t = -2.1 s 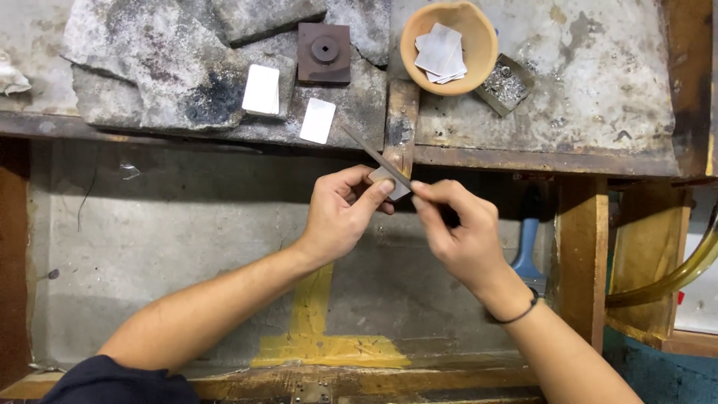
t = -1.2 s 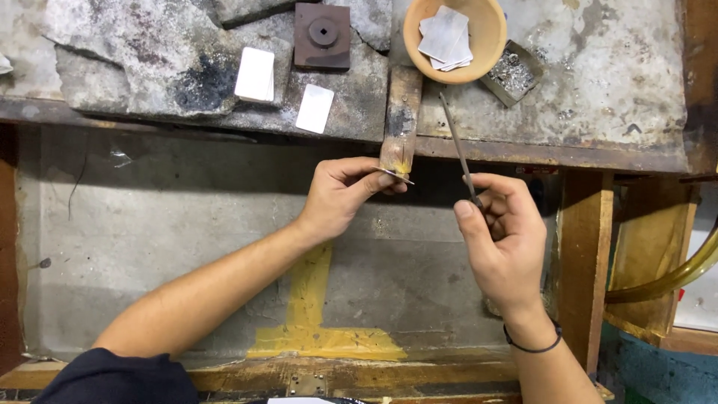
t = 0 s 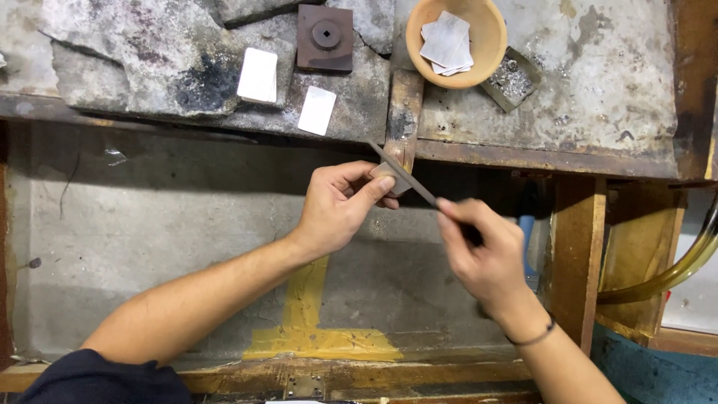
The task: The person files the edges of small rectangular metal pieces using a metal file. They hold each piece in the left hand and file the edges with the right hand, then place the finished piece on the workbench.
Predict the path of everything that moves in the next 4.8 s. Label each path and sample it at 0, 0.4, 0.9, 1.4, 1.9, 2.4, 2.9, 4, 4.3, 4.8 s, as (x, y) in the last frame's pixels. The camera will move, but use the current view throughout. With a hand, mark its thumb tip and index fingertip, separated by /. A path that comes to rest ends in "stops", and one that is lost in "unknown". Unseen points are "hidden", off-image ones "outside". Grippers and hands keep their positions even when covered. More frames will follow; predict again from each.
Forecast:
small rectangular metal piece: (392, 180) (390, 181) (393, 181) (394, 180) (393, 181) (391, 188) (396, 193) (395, 182) stops
slim metal hand file: (408, 178) (378, 153) (385, 156) (397, 165) (404, 140) (421, 223) (419, 224) (427, 210) (422, 189) (434, 209)
left hand: (395, 178)/(399, 189) (396, 177)/(400, 189) (396, 179)/(401, 187) (398, 178)/(402, 188) (392, 181)/(397, 183) (394, 187)/(397, 198) (399, 192)/(399, 206) (398, 181)/(406, 188) (406, 182)/(403, 200) (405, 181)/(394, 203)
right hand: (437, 215)/(435, 211) (416, 187)/(411, 183) (424, 193)/(420, 188) (436, 204)/(432, 198) (443, 176)/(437, 165) (434, 268)/(433, 261) (427, 273)/(429, 267) (448, 253)/(444, 243) (434, 236)/(437, 236) (449, 257)/(448, 253)

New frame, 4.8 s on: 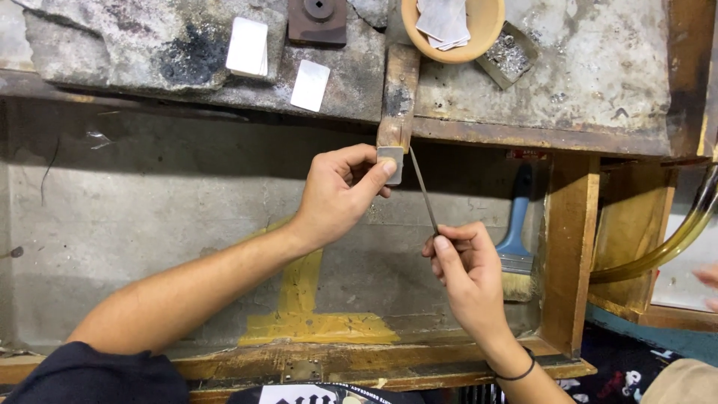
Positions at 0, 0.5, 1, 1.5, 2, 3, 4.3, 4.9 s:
slim metal hand file: (424, 193) (417, 185) (405, 147) (426, 183) (384, 140) (411, 161) (375, 137) (422, 176)
left hand: (394, 164)/(383, 187) (389, 165)/(395, 173) (390, 162)/(393, 168) (385, 157)/(392, 164) (387, 158)/(391, 174) (387, 155)/(391, 171) stops
right hand: (440, 241)/(439, 238) (436, 231)/(432, 224) (443, 176)/(436, 166) (456, 220)/(450, 212) (423, 168)/(417, 162) (448, 198)/(445, 196) (413, 169)/(407, 168) (452, 211)/(448, 209)

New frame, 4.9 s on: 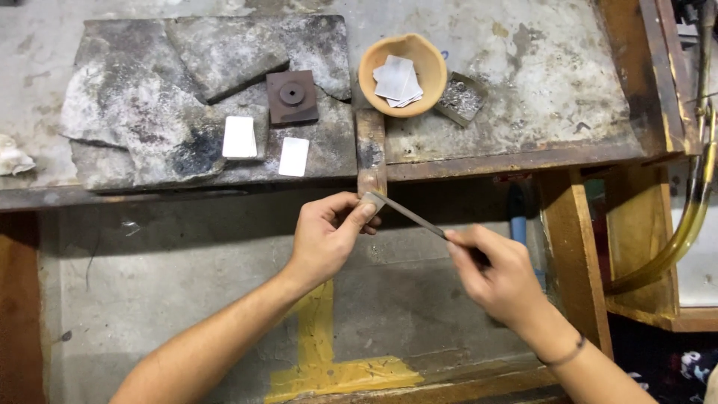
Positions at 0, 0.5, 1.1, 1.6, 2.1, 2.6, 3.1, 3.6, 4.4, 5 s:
small rectangular metal piece: (371, 204) (372, 205) (369, 229) (363, 257) (364, 251) (360, 212) (363, 205) (365, 207) (363, 201) (362, 201)
slim metal hand file: (413, 217) (422, 222) (413, 184) (422, 187) (416, 189) (411, 199) (417, 224) (387, 197) (400, 199) (410, 218)
left hand: (373, 204)/(379, 216) (373, 205)/(378, 215) (374, 233)/(382, 227) (368, 258)/(381, 249) (374, 252)/(382, 243) (370, 214)/(372, 211) (370, 204)/(374, 214) (374, 206)/(374, 217) (372, 197)/(376, 210) (369, 200)/(379, 205)
right hand: (446, 245)/(442, 244) (457, 248)/(452, 245) (446, 219)/(442, 201) (452, 224)/(450, 209) (448, 224)/(449, 209) (438, 232)/(433, 212) (444, 259)/(443, 256) (412, 217)/(409, 212) (434, 229)/(430, 222) (436, 257)/(431, 250)

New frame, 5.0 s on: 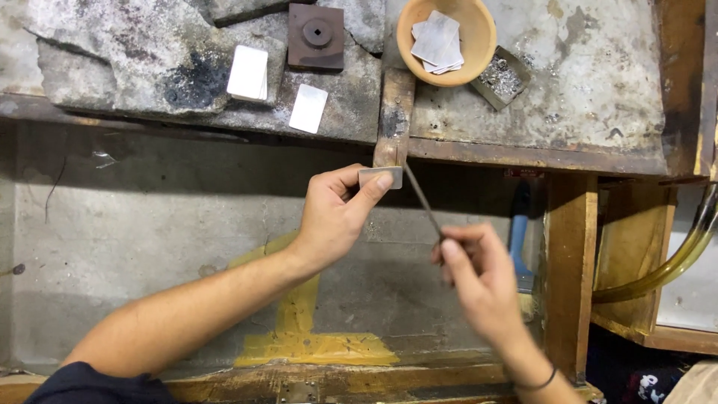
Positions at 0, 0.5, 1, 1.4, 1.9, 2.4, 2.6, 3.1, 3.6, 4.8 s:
slim metal hand file: (424, 203) (417, 186) (414, 164) (421, 184) (413, 164) (433, 194) (423, 194) (395, 172) (402, 176) (388, 167)
left hand: (389, 177)/(398, 185) (399, 179)/(398, 197) (397, 178)/(396, 195) (396, 180)/(394, 195) (385, 182)/(392, 183) (379, 176)/(386, 181) (379, 176)/(384, 179) (379, 174)/(385, 182) stops
right hand: (445, 248)/(440, 240) (438, 225)/(436, 218) (448, 192)/(439, 182) (453, 216)/(449, 207) (441, 201)/(440, 189) (465, 228)/(463, 217) (460, 226)/(456, 221) (428, 204)/(426, 198) (436, 212)/(434, 206) (411, 194)/(413, 193)

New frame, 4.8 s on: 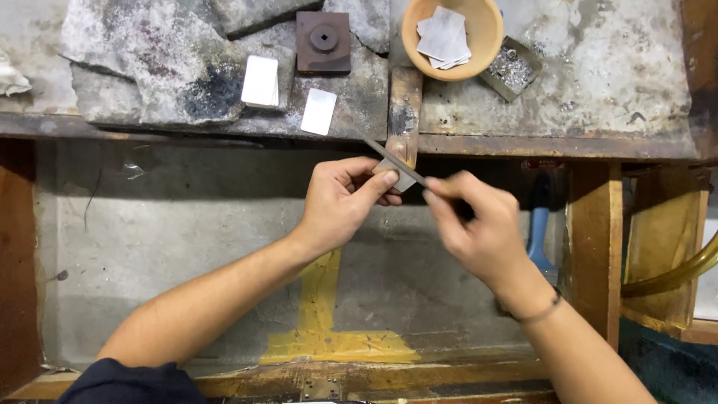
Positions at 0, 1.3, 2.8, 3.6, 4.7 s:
slim metal hand file: (401, 165) (428, 188) (451, 169) (443, 202) (377, 153)
left hand: (398, 172)/(402, 181) (396, 173)/(400, 179) (396, 173)/(401, 172) (389, 185)/(393, 187) (395, 180)/(399, 186)
right hand: (425, 190)/(427, 190) (455, 223)/(453, 221) (483, 209)/(482, 196) (478, 244)/(477, 225) (418, 194)/(408, 191)

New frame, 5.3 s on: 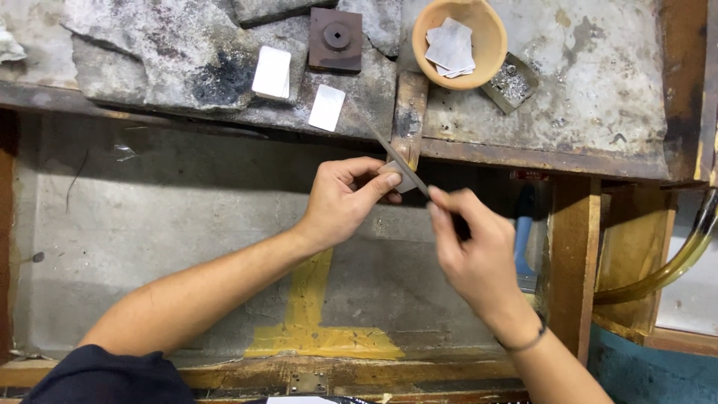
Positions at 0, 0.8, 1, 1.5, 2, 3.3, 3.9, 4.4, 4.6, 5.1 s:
small rectangular metal piece: (398, 176) (398, 175) (396, 175) (403, 180) (397, 193) (388, 175) stops
slim metal hand file: (395, 154) (390, 151) (424, 156) (433, 158) (412, 186) (424, 205) (431, 208) (425, 201) (409, 182) (410, 181)
left hand: (403, 173)/(406, 178) (404, 174)/(406, 179) (400, 174)/(402, 176) (401, 180)/(403, 177) (396, 182)/(413, 179) (388, 173)/(391, 177) stops
right hand: (435, 206)/(429, 201) (427, 195)/(421, 192) (453, 188)/(452, 171) (424, 199)/(431, 184) (396, 221)/(405, 213) (446, 246)/(448, 241) (450, 248)/(452, 248) (446, 241)/(447, 237) (431, 219)/(429, 216) (426, 214)/(424, 210)

